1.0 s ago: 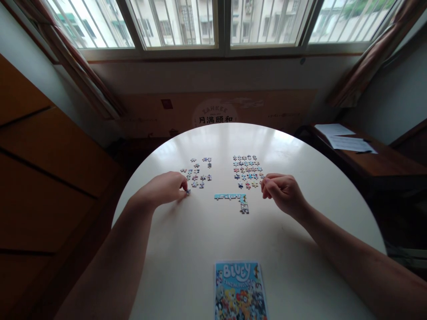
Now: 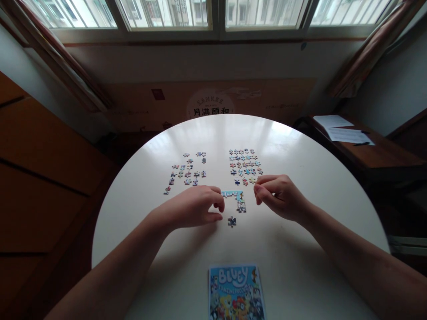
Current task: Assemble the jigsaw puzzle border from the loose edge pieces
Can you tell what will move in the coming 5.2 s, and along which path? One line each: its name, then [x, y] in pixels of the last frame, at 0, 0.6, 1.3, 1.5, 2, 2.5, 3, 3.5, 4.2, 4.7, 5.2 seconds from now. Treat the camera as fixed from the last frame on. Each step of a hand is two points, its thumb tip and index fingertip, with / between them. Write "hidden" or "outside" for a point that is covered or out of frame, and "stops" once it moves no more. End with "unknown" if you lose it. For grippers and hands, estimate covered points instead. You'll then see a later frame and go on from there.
dark blue patterned puzzle piece: [232, 221] [236, 222] [241, 224] [244, 223] [245, 213] stops
left hand: [220, 218]/[221, 217] [229, 224]/[230, 222] [233, 225]/[237, 226] [236, 224]/[240, 224] [238, 216]/[240, 213] [236, 213]/[238, 209] [234, 210]/[250, 214] [233, 210]/[250, 217] [234, 213]/[250, 217] [233, 213]/[245, 216] [227, 210]/[246, 218]
right hand: [255, 187]/[261, 208] [257, 187]/[263, 207] [253, 191]/[257, 206] [252, 196]/[262, 207] [252, 201]/[270, 206] [248, 207]/[263, 211] [248, 210]/[260, 213] stops

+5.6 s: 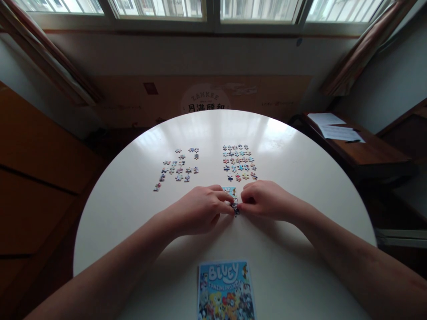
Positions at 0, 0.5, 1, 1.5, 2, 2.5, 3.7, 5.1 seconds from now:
left hand: [222, 210]/[236, 219] [221, 209]/[237, 218] [202, 185]/[212, 195] [198, 191]/[204, 197] [198, 184]/[207, 193] [199, 185]/[204, 193] [199, 184]/[206, 189] [204, 199]/[205, 207]
right hand: [241, 206]/[251, 211] [242, 203]/[255, 208] [246, 193]/[261, 197] [247, 191]/[262, 196] [245, 193]/[261, 196] [246, 192]/[261, 196] [246, 188]/[263, 193] [248, 189]/[265, 195]

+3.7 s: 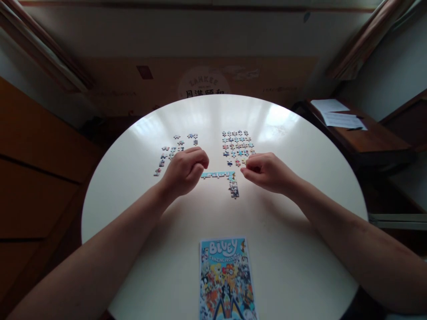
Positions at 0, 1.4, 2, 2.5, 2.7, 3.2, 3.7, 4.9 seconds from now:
left hand: [198, 167]/[205, 172] [202, 183]/[204, 190] [203, 200]/[203, 208] [201, 212]/[201, 214] [201, 209]/[200, 215] [194, 177]/[189, 184] [139, 142]/[149, 143] [152, 162]/[151, 167]
right hand: [244, 171]/[261, 176] [246, 173]/[263, 178] [244, 168]/[264, 177] [239, 174]/[257, 186] [239, 175]/[256, 186] [238, 176]/[254, 187] stops

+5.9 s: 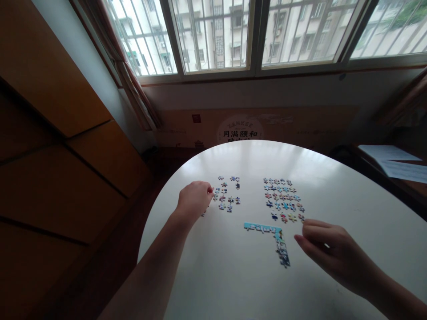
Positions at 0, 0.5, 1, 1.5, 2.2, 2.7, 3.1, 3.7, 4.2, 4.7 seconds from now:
dark reddish puzzle piece: [216, 197] [218, 197] [219, 197] [218, 194] [268, 211] [282, 224] [283, 228] [285, 239] [286, 238] [219, 182]
left hand: [211, 194]/[211, 197] [219, 198]/[223, 199] [219, 198]/[221, 198] [217, 198]/[218, 198] [273, 216]/[264, 216] [280, 229]/[286, 239] [284, 235]/[289, 245] [285, 240]/[280, 246] [286, 238]/[282, 247] [215, 180]/[217, 186]
right hand: [297, 236]/[319, 257] [297, 235]/[322, 255] [297, 235]/[324, 255] [296, 235]/[321, 254] [288, 236]/[288, 242] [288, 228]/[288, 236] [289, 228]/[285, 229] [285, 238]/[287, 242] [290, 227]/[283, 226] [296, 223]/[289, 222]

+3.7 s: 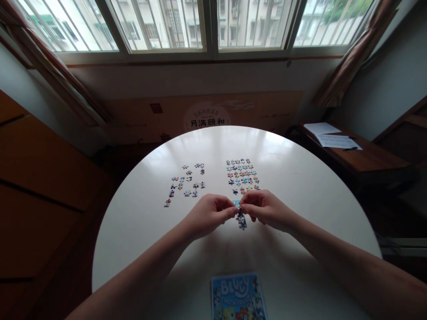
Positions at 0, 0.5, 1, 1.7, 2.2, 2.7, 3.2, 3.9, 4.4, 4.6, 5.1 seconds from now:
dark reddish puzzle piece: [239, 211] [239, 209] [176, 173] [187, 186] [187, 187] hidden hidden [181, 188] stops
left hand: [239, 211]/[236, 217] [239, 209]/[238, 218] [172, 172]/[175, 178] [186, 183]/[186, 186] [188, 185]/[185, 187] [199, 184]/[200, 182] [193, 173]/[195, 173] [165, 162]/[167, 155] [153, 161]/[154, 151] [152, 164]/[142, 148] [127, 163]/[127, 150]
right hand: [239, 209]/[241, 213] [243, 200]/[238, 201] [247, 195]/[243, 196] [246, 200]/[240, 201] [245, 201]/[241, 203] [247, 199]/[243, 199] [248, 195]/[244, 195] [255, 189]/[258, 207] [264, 185]/[255, 203] [265, 184]/[255, 203] [262, 193]/[253, 215]

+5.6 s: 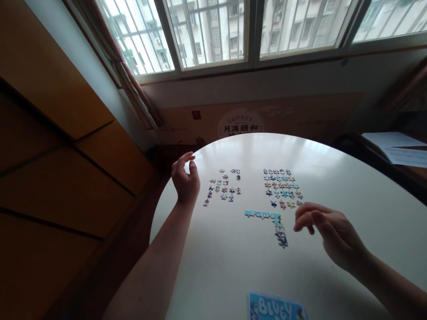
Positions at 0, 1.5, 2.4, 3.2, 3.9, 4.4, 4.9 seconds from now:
multicolored puzzle edge piece: [213, 181] [214, 183] [262, 196] [288, 232] [287, 231] [288, 230] [290, 234]
left hand: [191, 164]/[193, 155] [210, 180]/[213, 179] [256, 196]/[257, 193] [286, 235]/[282, 233] [283, 228]/[281, 225] [284, 223]/[280, 217] [288, 233]/[282, 227]
right hand: [314, 215]/[298, 236] [308, 215]/[297, 236] [300, 210]/[297, 219] [295, 236]/[292, 240] [291, 235]/[288, 234] [290, 233]/[288, 226] [295, 236]/[293, 239]

